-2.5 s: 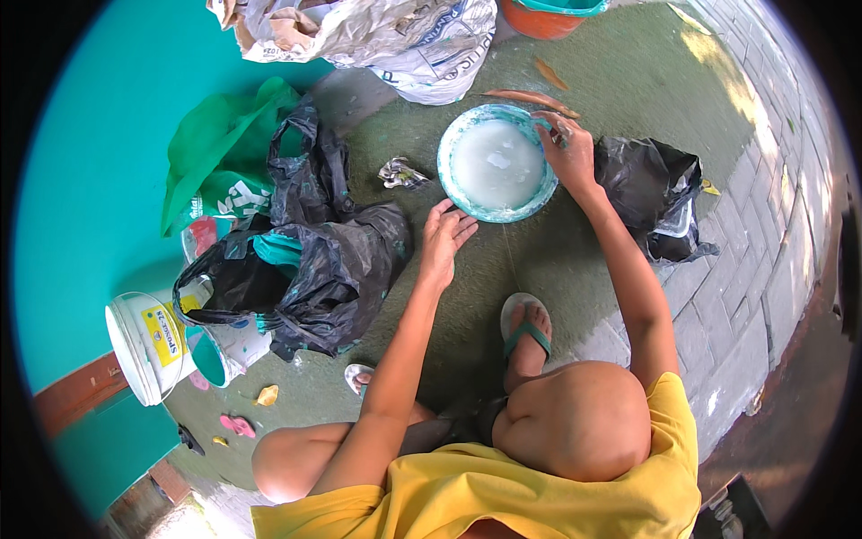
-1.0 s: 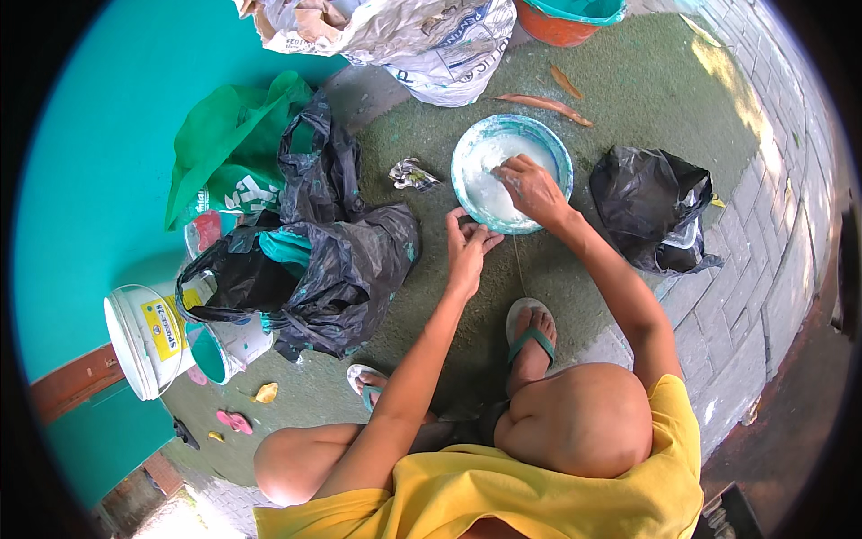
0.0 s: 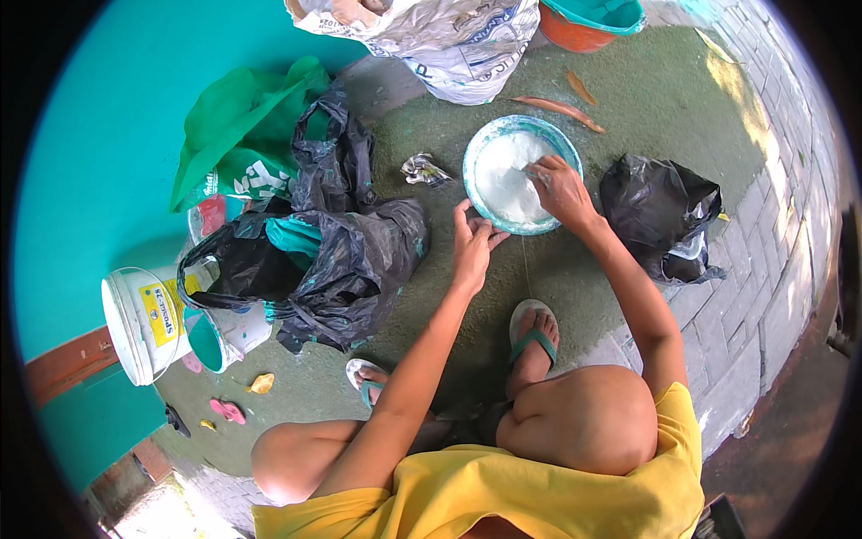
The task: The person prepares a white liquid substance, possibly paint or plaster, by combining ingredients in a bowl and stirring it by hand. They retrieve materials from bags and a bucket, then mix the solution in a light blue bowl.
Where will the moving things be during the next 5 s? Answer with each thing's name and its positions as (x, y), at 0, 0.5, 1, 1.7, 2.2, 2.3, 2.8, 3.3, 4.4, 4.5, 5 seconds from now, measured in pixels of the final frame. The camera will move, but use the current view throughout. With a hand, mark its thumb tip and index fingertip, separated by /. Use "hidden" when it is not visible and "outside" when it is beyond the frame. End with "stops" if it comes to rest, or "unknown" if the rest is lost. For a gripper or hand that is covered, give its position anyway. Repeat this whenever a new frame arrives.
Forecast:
teal plastic scraper: (531, 175) (514, 211) (531, 148) (526, 213) (530, 146) (530, 146) (525, 209) (531, 216) (540, 196) (529, 196) (538, 153)
left hand: (489, 220)/(478, 200) (491, 222)/(479, 201) (492, 224)/(481, 206) (495, 229)/(487, 215) (492, 229)/(487, 216) (491, 229)/(487, 217) (491, 227)/(487, 217) (492, 227)/(488, 217) (475, 212)/(472, 205) (464, 194)/(468, 186) (477, 211)/(481, 205)
right hand: (536, 180)/(528, 170) (527, 218)/(517, 208) (539, 157)/(529, 148) (530, 217)/(525, 208) (532, 154)/(525, 146) (533, 155)/(524, 146) (538, 216)/(529, 207) (542, 222)/(533, 217) (541, 203)/(541, 196) (528, 204)/(529, 196) (543, 158)/(541, 151)

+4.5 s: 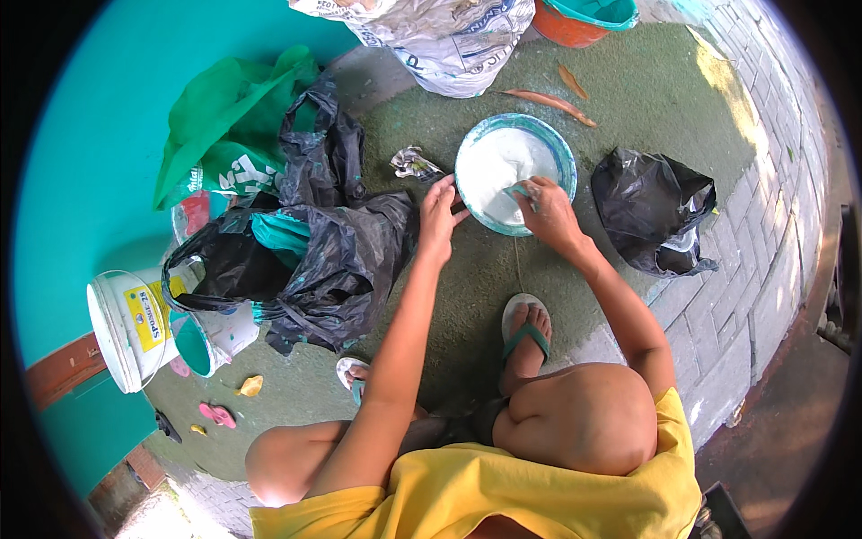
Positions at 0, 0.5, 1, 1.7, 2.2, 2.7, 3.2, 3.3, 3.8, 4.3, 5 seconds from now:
teal plastic scraper: (519, 190) (528, 146) (505, 192) (514, 198) (536, 145) (493, 173) (531, 182) (524, 191) (496, 172) (549, 174) (535, 154)
crumpled paper scrap: (414, 164) (414, 164) (414, 164) (414, 164) (414, 164) (414, 164) (406, 155) (391, 132) (394, 125) stops
left hand: (452, 189)/(456, 180) (465, 205)/(469, 200) (490, 243)/(487, 238) (368, 496)/(384, 497) (358, 459)/(380, 434) (459, 298)/(458, 272) (427, 193)/(410, 165) (417, 177)/(387, 150) (439, 174)/(424, 157) (448, 185)/(455, 183) (456, 210)/(458, 208)
right hand: (518, 197)/(518, 190) (532, 152)/(531, 144) (509, 197)/(509, 191) (520, 202)/(520, 195) (538, 153)/(540, 145) (498, 179)/(496, 172) (532, 185)/(532, 178) (523, 197)/(521, 189) (499, 177)/(498, 170) (552, 179)/(555, 175) (540, 157)/(538, 151)

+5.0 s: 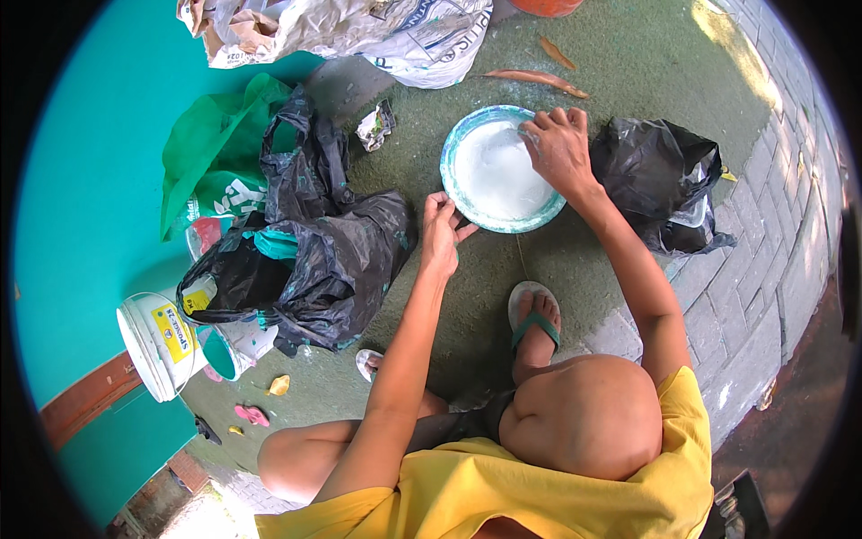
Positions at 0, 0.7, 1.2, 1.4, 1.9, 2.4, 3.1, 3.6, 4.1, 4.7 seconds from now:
teal plastic scraper: (524, 135) (513, 206) (490, 197) (499, 172) (506, 210) (533, 203) (513, 143) (514, 188) (519, 137) (514, 183)
right hand: (530, 137)/(526, 131) (517, 208)/(514, 201) (493, 203)/(488, 193) (502, 178)/(495, 169) (517, 216)/(507, 212) (543, 210)/(535, 202) (518, 147)/(510, 141) (516, 193)/(518, 186) (521, 141)/(519, 133) (518, 190)/(520, 180)

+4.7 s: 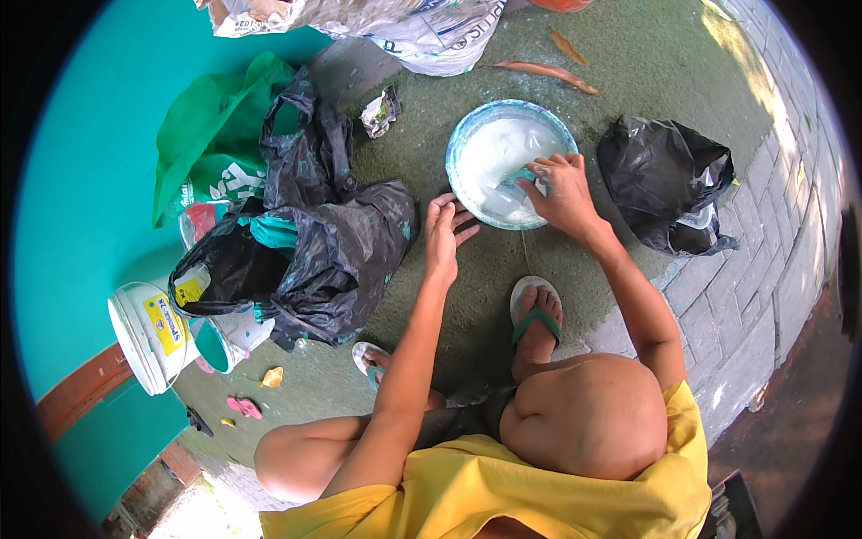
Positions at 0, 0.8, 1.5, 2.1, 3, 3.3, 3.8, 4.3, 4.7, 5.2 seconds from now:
teal plastic scraper: (521, 177) (514, 155) (560, 217) (556, 222) (599, 199) (562, 197) (582, 221) (581, 232) (590, 169) (581, 199)
left hand: (452, 204)/(455, 198) (475, 224)/(478, 213) (491, 236)/(490, 213) (490, 233)/(490, 214) (492, 230)/(493, 215) (493, 228)/(491, 222) (492, 222)/(493, 216) stops
right hand: (526, 184)/(528, 174) (532, 169)/(522, 159) (589, 248)/(570, 232) (586, 254)/(566, 234) (618, 200)/(622, 199) (599, 222)/(581, 195) (607, 249)/(591, 226) (608, 260)/(592, 238) (607, 169)/(615, 176) (590, 196)/(600, 204)

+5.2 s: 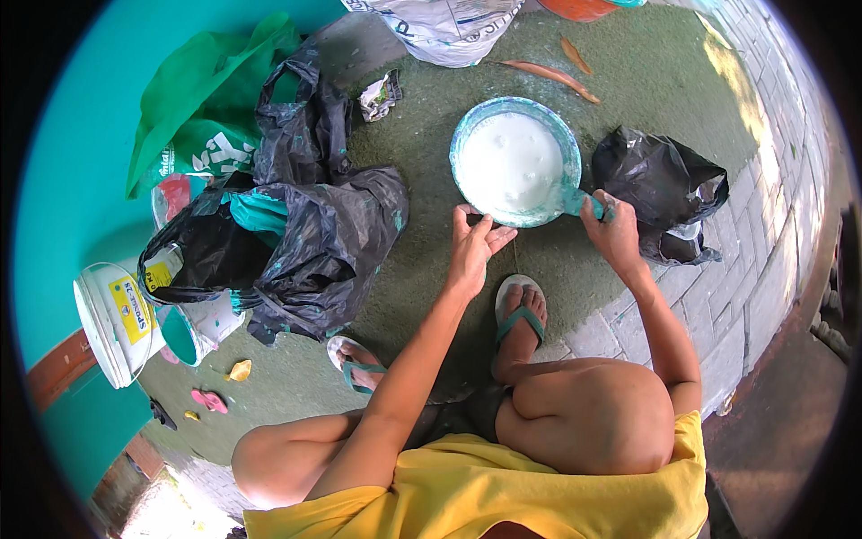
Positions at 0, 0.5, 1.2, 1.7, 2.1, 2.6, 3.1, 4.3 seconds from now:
teal plastic scraper: (576, 202) (567, 205) (527, 131) (511, 194) (517, 202) (500, 189) (485, 194) (481, 193)
white plastic tray: (686, 232) (686, 232) (686, 232) (686, 232) (686, 232) (686, 232) (697, 215) (677, 178)
left hand: (490, 216)/(483, 211) (488, 218)/(481, 213) (479, 220)/(476, 211) (489, 205)/(494, 180) (495, 206)/(502, 198) (484, 192)/(485, 183) (474, 199)/(467, 192) (473, 197)/(459, 197)
right hand: (587, 200)/(595, 209) (567, 206)/(574, 206) (523, 133)/(526, 128) (516, 203)/(517, 193) (528, 215)/(533, 200) (690, 205)/(704, 209) (678, 215)/(702, 183) (670, 198)/(683, 172)

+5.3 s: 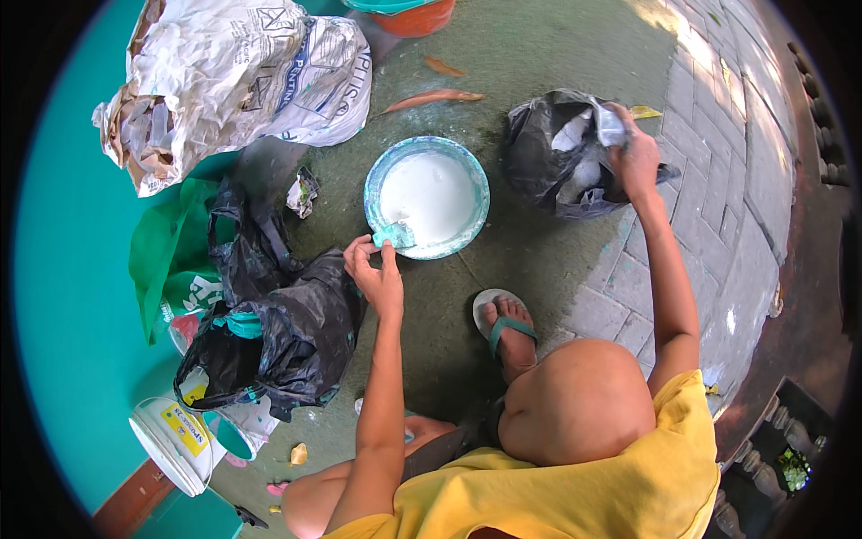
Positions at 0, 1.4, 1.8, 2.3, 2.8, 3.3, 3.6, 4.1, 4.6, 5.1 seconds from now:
teal plastic scraper: (393, 236) (567, 248) (563, 253) (521, 260) (353, 254) stops
white plastic tray: (589, 137) (607, 167) (608, 176) (651, 194) (677, 175) (462, 185) (447, 178) (446, 174) (440, 176) (513, 163)
left hand: (389, 242)/(380, 248) (569, 236)/(568, 229) (569, 248)/(566, 234) (515, 250)/(516, 239) (324, 242)/(328, 229) (318, 250)/(322, 244) stops
right hand: (617, 145)/(609, 107) (598, 185)/(592, 156) (620, 174)/(617, 147) (672, 209)/(672, 191) (707, 198)/(703, 179) (506, 177)/(493, 147) (501, 178)/(475, 145) (503, 174)/(476, 141) (494, 177)/(470, 148) (566, 166)/(567, 135)

